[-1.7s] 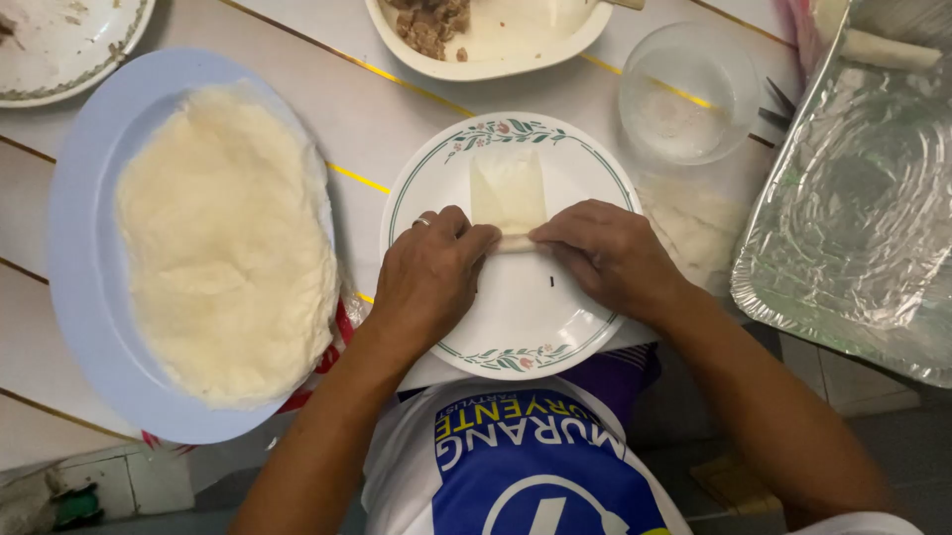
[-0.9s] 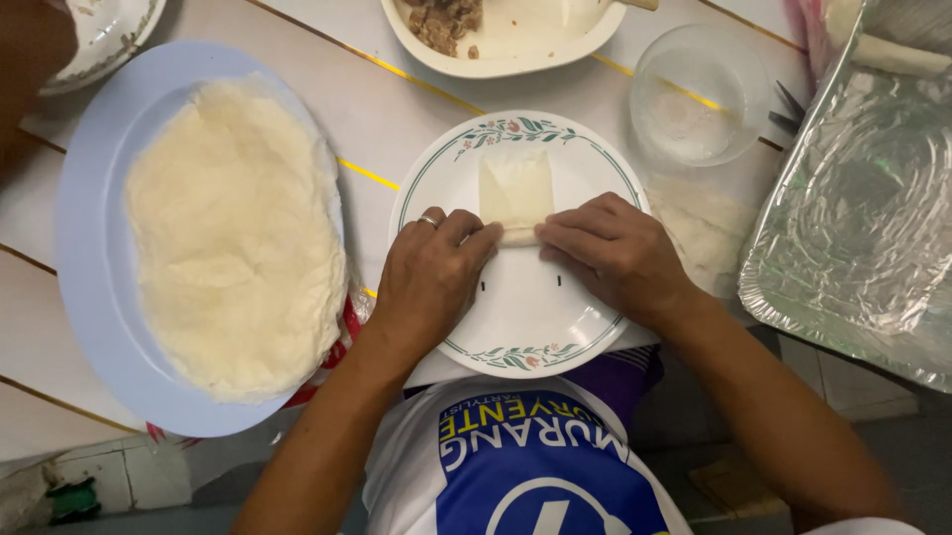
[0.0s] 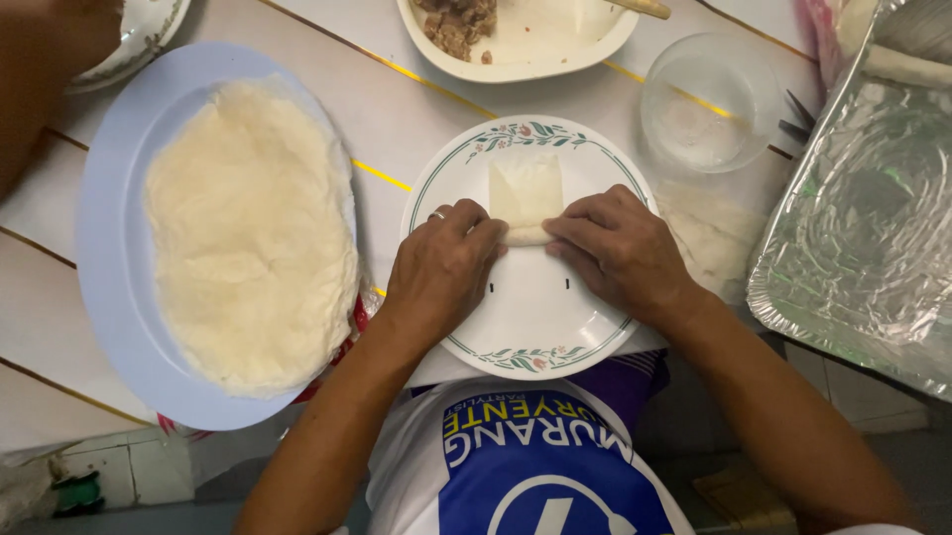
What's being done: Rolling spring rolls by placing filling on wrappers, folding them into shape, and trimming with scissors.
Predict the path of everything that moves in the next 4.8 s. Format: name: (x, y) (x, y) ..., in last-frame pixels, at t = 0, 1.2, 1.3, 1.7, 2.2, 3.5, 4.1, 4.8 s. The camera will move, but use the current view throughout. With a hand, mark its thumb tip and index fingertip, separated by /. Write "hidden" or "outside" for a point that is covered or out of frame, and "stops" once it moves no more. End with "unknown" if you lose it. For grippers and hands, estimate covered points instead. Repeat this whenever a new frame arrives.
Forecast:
spring roll: (527, 223) (532, 218) (530, 219) (530, 215) (529, 210) (533, 203) (530, 197) (532, 193)
left hand: (491, 245)/(499, 233) (499, 239)/(506, 230) (497, 237)/(508, 219) (496, 232)/(504, 224) (497, 228)/(502, 220) (499, 223)/(510, 208) (498, 215)/(509, 202) (497, 212)/(508, 200)
right hand: (555, 239)/(551, 228) (559, 239)/(553, 227) (559, 236)/(552, 224) (556, 231)/(551, 221) (559, 226)/(553, 223) (559, 216)/(556, 210) (560, 209)/(553, 200) (557, 212)/(553, 194)

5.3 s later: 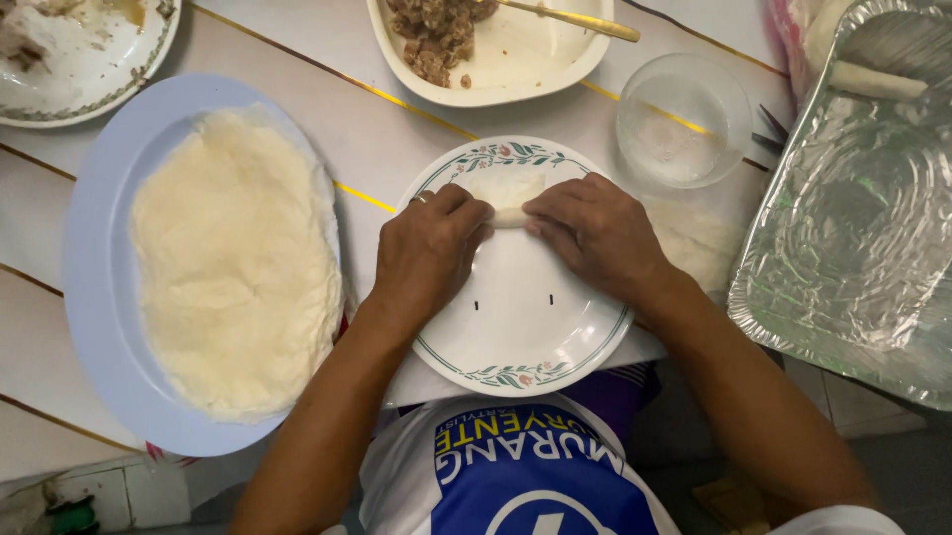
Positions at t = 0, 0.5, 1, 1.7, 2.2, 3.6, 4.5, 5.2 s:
spring roll: (509, 213) (507, 207) (511, 204) (510, 200) (505, 191) (507, 214) stops
left hand: (476, 231)/(486, 219) (474, 220)/(485, 216) (472, 218)/(483, 210) (476, 214)/(483, 201) (480, 207)/(488, 194) (484, 220)/(492, 211) (491, 228)/(498, 213) (494, 228)/(501, 211)
right hand: (531, 221)/(527, 210) (537, 215)/(529, 206) (531, 211)/(530, 192) (533, 213)/(527, 190) (525, 203)/(524, 189) (525, 217)/(520, 202) stops

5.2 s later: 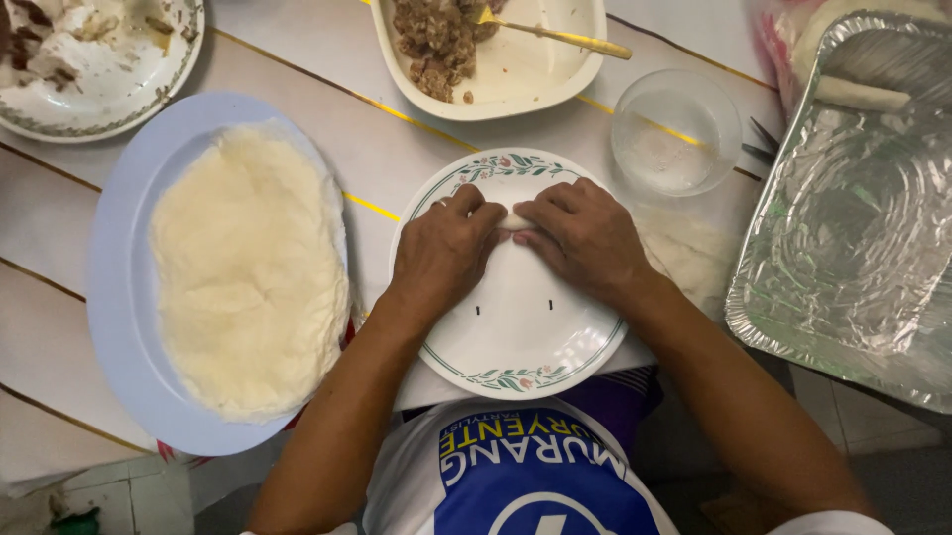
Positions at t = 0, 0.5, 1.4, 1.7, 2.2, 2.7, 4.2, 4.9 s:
spring roll: (513, 221) (510, 251) (515, 274) (510, 274) (500, 271) (488, 274) (497, 288) (495, 296)
left hand: (495, 231)/(502, 215) (503, 260)/(504, 227) (499, 286)/(505, 262) (501, 290)/(504, 260) (502, 310)/(482, 240) (489, 289)/(478, 253) (500, 304)/(492, 264) (509, 308)/(505, 275)
right hand: (521, 229)/(519, 208) (519, 259)/(517, 240) (542, 287)/(537, 251) (525, 290)/(522, 253) (529, 272)/(525, 251) (514, 278)/(514, 256) (523, 300)/(528, 260) (516, 303)/(513, 279)

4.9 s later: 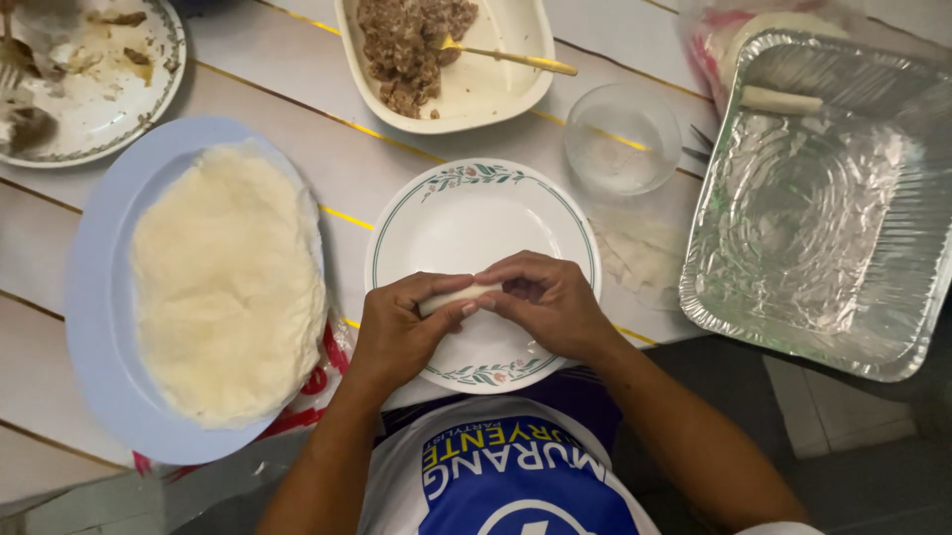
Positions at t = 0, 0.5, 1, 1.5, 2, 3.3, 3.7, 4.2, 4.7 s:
spring roll: (461, 296) (461, 301) (482, 308) (515, 324) (702, 318) (864, 222) (809, 240) (758, 242) (719, 250)
green-handled scissors: (699, 147) (699, 147) (699, 147) hidden hidden hidden hidden (757, 324) (724, 337)
aluminum foil tray: (817, 204) (817, 204) (817, 204) (817, 204) (817, 204) (909, 171) (883, 176) (866, 181) (880, 177)
left hand: (475, 306)/(470, 276) (471, 313)/(473, 285) (485, 321)/(484, 293) (523, 340)/(526, 312) (721, 328)/(714, 311) (893, 239)/(878, 221) (837, 250)/(814, 231) (786, 247)/(762, 232) (740, 255)/(718, 240)
right hand: (481, 301)/(478, 279) (474, 304)/(474, 281) (507, 317)/(509, 274) outside outside (789, 260)/(804, 230) (796, 276)/(820, 265) (804, 390)/(807, 391) (775, 415)/(772, 412)

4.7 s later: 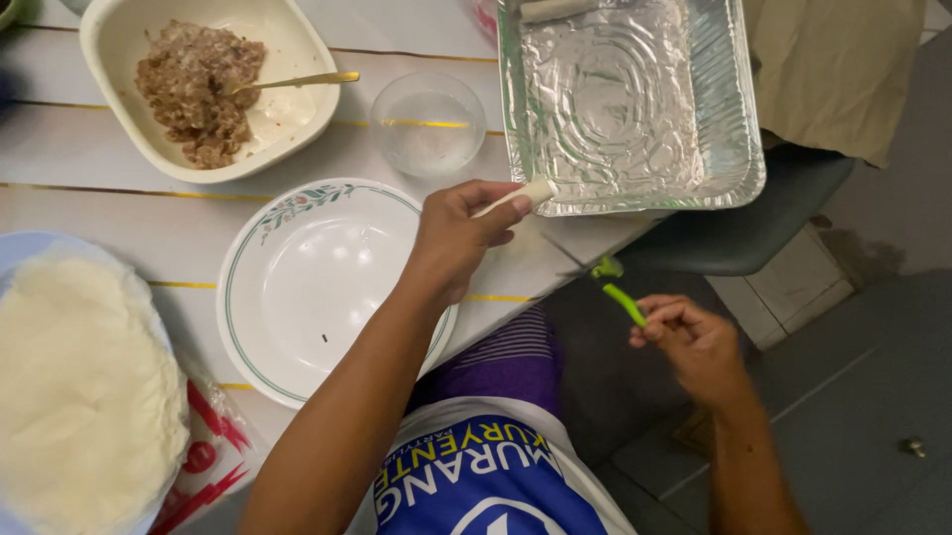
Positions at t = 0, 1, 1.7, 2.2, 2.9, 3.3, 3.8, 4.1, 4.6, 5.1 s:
spring roll: (516, 201) (273, 261) (248, 275) (259, 280) (278, 318) (282, 319) (292, 316) (253, 316) (248, 309) (263, 309)
green-handled scissors: (595, 273) (263, 354) (256, 376) (293, 327) (325, 249) (339, 247) (343, 250) (359, 273) (377, 315) (382, 329)
aluminum foil tray: (628, 89) (538, 99) stops
left hand: (529, 199)/(518, 191) (253, 258)/(280, 248) (246, 274)/(251, 258) (260, 279)/(264, 263) (289, 322)/(285, 298) (292, 328)/(275, 280) (294, 313)/(295, 293) (256, 314)/(263, 291) (252, 306)/(256, 278) (269, 309)/(278, 277)
right hand: (640, 330)/(641, 327) (328, 380)/(321, 349) (319, 386)/(306, 321) (298, 383)/(297, 327) (309, 324)/(327, 232) (311, 320)/(338, 241) (310, 322)/(346, 251) (373, 344)/(377, 272) (415, 380)/(403, 320) (429, 387)/(411, 335)

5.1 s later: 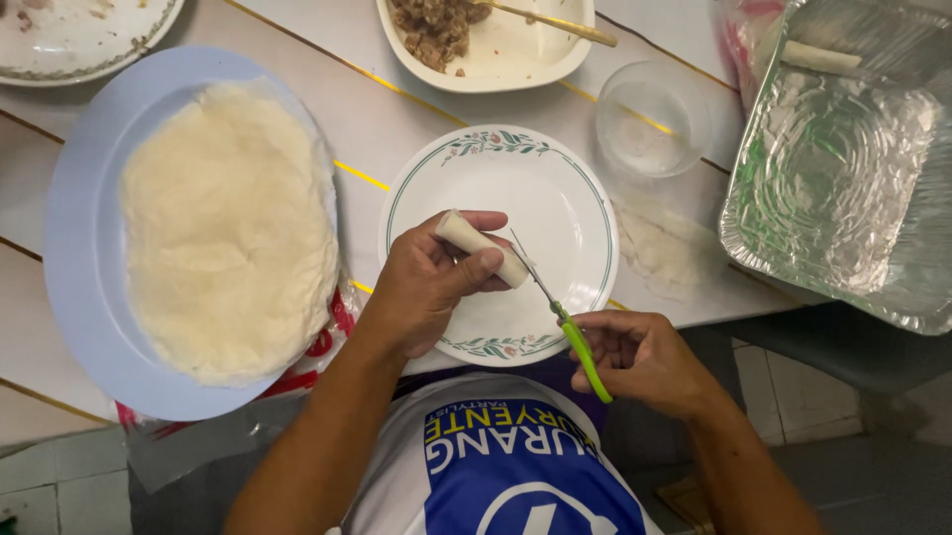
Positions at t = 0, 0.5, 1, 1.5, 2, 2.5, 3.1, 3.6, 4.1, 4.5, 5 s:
spring roll: (482, 250) (494, 256) (504, 258) (515, 260) (525, 262) (530, 263) (531, 265) (513, 259) (491, 261) (486, 264) (502, 278)
green-handled scissors: (559, 312) (562, 314) (566, 318) (570, 324) (573, 325) (573, 327) (584, 327) (662, 270) (647, 246) (645, 241) (657, 244)
left hand: (499, 254)/(501, 222) (514, 267)/(516, 231) (524, 266)/(527, 233) (533, 272)/(537, 224) (543, 273)/(545, 223) (546, 274)/(548, 226) (548, 280)/(552, 230) (528, 269)/(529, 227) (500, 266)/(499, 233) (494, 268)/(488, 243) (501, 283)/(492, 254)
right hand: (575, 386)/(567, 326) (580, 390)/(571, 330) (581, 394)/(572, 338) (583, 395)/(578, 347) (585, 400)/(579, 348) (583, 395)/(578, 350) (581, 390)/(580, 349) (668, 319)/(699, 297) (663, 293)/(672, 290) (661, 288)/(655, 277) (548, 298)/(553, 258)

